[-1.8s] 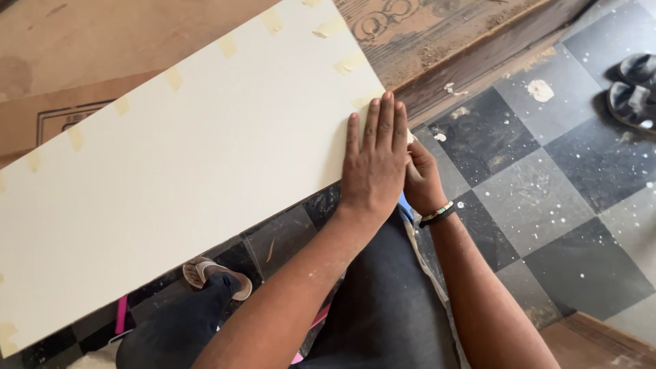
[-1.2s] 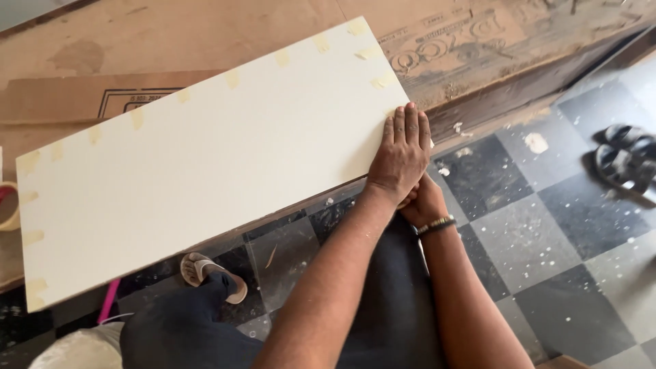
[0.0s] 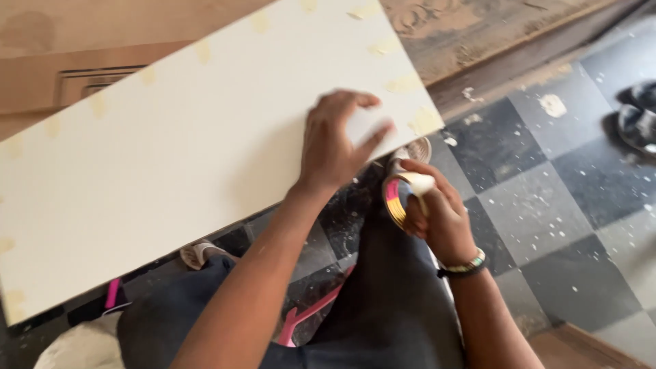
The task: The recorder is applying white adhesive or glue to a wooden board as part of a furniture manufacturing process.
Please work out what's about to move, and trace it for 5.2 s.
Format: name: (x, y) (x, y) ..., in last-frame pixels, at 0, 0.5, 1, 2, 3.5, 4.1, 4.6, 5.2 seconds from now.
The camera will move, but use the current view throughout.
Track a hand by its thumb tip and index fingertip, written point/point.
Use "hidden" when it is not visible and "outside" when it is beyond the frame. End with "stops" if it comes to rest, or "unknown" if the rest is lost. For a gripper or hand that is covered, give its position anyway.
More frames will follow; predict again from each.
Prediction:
white laminated board: (210, 149) (214, 162) (214, 162) (207, 166) (203, 156) stops
masking tape roll: (406, 199) (398, 211) (395, 198) (393, 198) (300, 248) (302, 245) (309, 235) (332, 229)
left hand: (390, 126)/(370, 110) (415, 171)/(403, 164) (402, 148)/(378, 139) (416, 154)/(414, 106) (276, 302)/(265, 261) (287, 297)/(279, 285) (246, 277)/(271, 279) (294, 321)/(323, 254)
right hand: (427, 188)/(404, 166) (411, 175)/(395, 185) (411, 178)/(392, 169) (409, 152)/(406, 167) (282, 290)/(292, 208) (284, 281)/(285, 216) (287, 265)/(296, 208) (310, 234)/(332, 200)

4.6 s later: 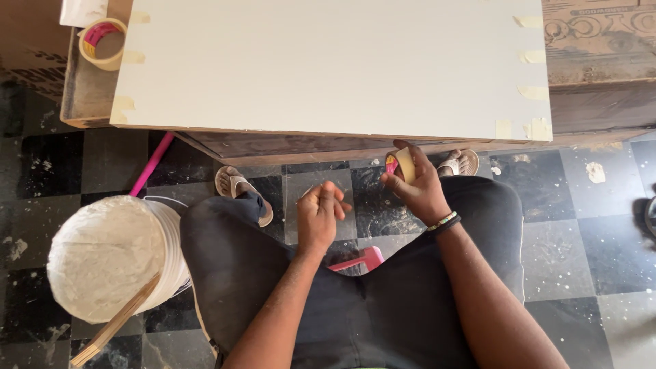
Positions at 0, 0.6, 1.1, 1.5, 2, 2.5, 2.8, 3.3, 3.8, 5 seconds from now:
masking tape roll: (401, 166) (422, 168) (419, 179) (417, 185) (415, 194) (444, 188) (455, 183) (443, 201) (436, 194) (438, 187)
left hand: (330, 183)/(341, 199) (395, 207)/(404, 187) (339, 198)/(375, 179) (364, 208)/(381, 188) (441, 278)/(434, 248) (451, 192)/(439, 177) (471, 181)/(453, 172) (471, 158)/(456, 155) (475, 146)/(453, 129) (459, 185)/(453, 150)
right hand: (378, 180)/(394, 143) (408, 161)/(427, 148) (404, 174)/(407, 166) (395, 182)/(398, 176) (436, 166)/(430, 168) (431, 205)/(457, 163) (452, 208)/(469, 163) (454, 185)/(451, 167) (454, 179)/(442, 174) (428, 194)/(442, 164)

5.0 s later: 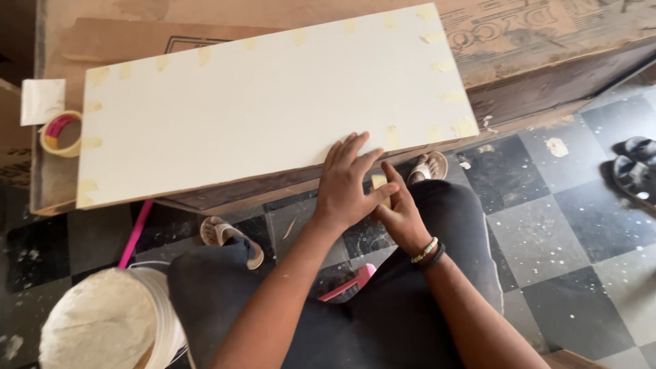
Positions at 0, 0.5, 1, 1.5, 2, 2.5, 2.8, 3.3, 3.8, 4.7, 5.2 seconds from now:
white laminated board: (272, 106) (272, 106) (272, 106) (272, 106) (272, 106) (272, 106) (272, 106) (272, 106) (282, 99) (309, 85) (309, 85)
masking tape roll: (380, 188) (354, 207) (348, 200) (338, 215) (324, 197) (317, 201) (323, 207) (310, 220) (322, 186) (316, 194) (338, 197)
left hand: (393, 181)/(378, 152) (363, 148)/(350, 148) (363, 171)/(350, 133) (346, 159)/(351, 133) (334, 179)/(321, 176) (319, 144)/(299, 135) (330, 183)/(319, 143) (315, 168)/(318, 143) (214, 180)/(213, 148) (324, 192)/(308, 150) (147, 233)/(213, 167)
right hand: (373, 196)/(378, 167) (351, 180)/(344, 183) (352, 181)/(343, 181) (350, 175)/(351, 190) (327, 203)/(328, 160) (323, 185)/(312, 183) (327, 189)/(317, 188) (324, 185)/(312, 195) (324, 154)/(316, 174) (312, 210)/(309, 168) (334, 192)/(323, 173)

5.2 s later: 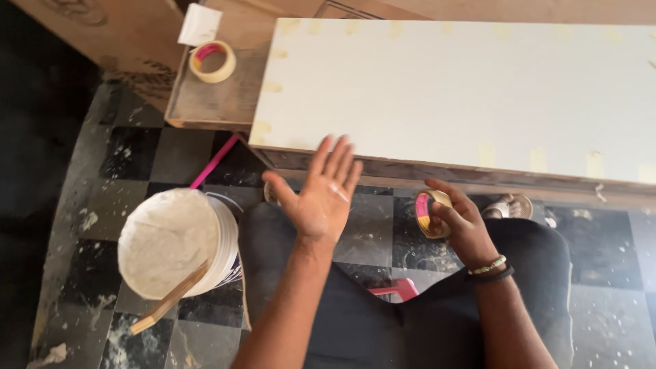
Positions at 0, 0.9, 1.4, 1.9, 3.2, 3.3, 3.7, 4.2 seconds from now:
white laminated board: (474, 94) (344, 97) (322, 95) (481, 91) stops
masking tape roll: (433, 213) (464, 213) (472, 212) (480, 212) (418, 202) (414, 201) (412, 204) (416, 199)
left hand: (263, 178)/(332, 140) (317, 134)/(349, 118) (319, 128)/(340, 142) (469, 204)/(469, 205) (439, 173)/(442, 151) (435, 178)/(448, 140) (442, 163)/(457, 138) (433, 183)/(423, 170)
right hand: (432, 207)/(424, 183) (472, 211)/(464, 189) unknown

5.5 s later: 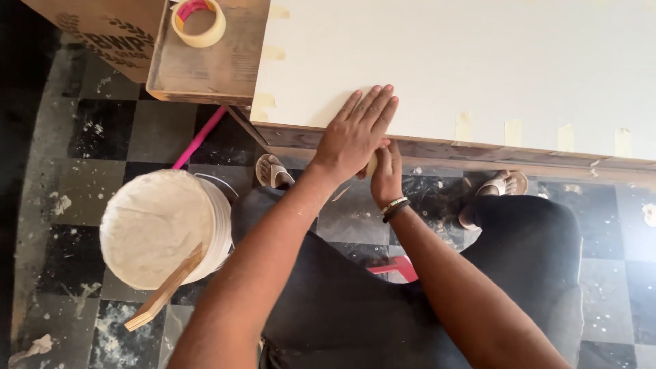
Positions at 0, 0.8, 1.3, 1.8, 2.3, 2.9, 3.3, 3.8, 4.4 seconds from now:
masking tape roll: (366, 167) (409, 160) (399, 157) (397, 165) (383, 168) (343, 159) (322, 154) (328, 157) (320, 188)
left hand: (392, 140)/(395, 96) (431, 141)/(423, 120) (431, 107)/(418, 105) (432, 125)/(427, 94) (417, 123)/(433, 93) (364, 137)/(356, 130) (347, 96)/(340, 92) (346, 140)/(351, 88) (333, 107)/(345, 78)
right hand: (385, 142)/(372, 140) (408, 145)/(413, 118) (410, 134)/(401, 122) (410, 144)/(398, 141) (408, 138)/(397, 144) (347, 159)/(362, 115) (328, 131)/(323, 135) (338, 139)/(329, 139) (325, 172)/(325, 159)

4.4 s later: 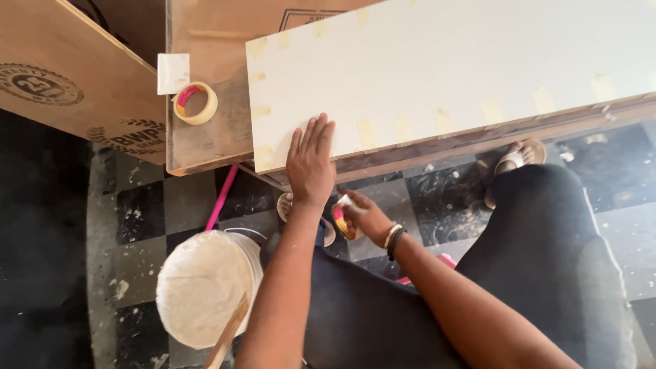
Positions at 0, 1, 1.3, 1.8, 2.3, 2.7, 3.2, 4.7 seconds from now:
masking tape roll: (345, 219) (316, 195) (319, 200) (326, 218) (318, 178) (313, 214) (319, 204) (308, 215)
left hand: (329, 148)/(330, 122) (306, 142)/(288, 135) (324, 179)/(311, 142) (305, 145)/(307, 123) (326, 173)/(313, 161) (295, 148)/(293, 150) (313, 180)/(307, 179) (313, 177)/(309, 148)
right hand: (344, 203)/(340, 192) (318, 177)/(313, 172) (320, 184)/(313, 189) (324, 194)/(317, 197) (312, 186)/(323, 144) (316, 212)/(309, 176) (322, 208)/(314, 172) (317, 187)/(315, 194)

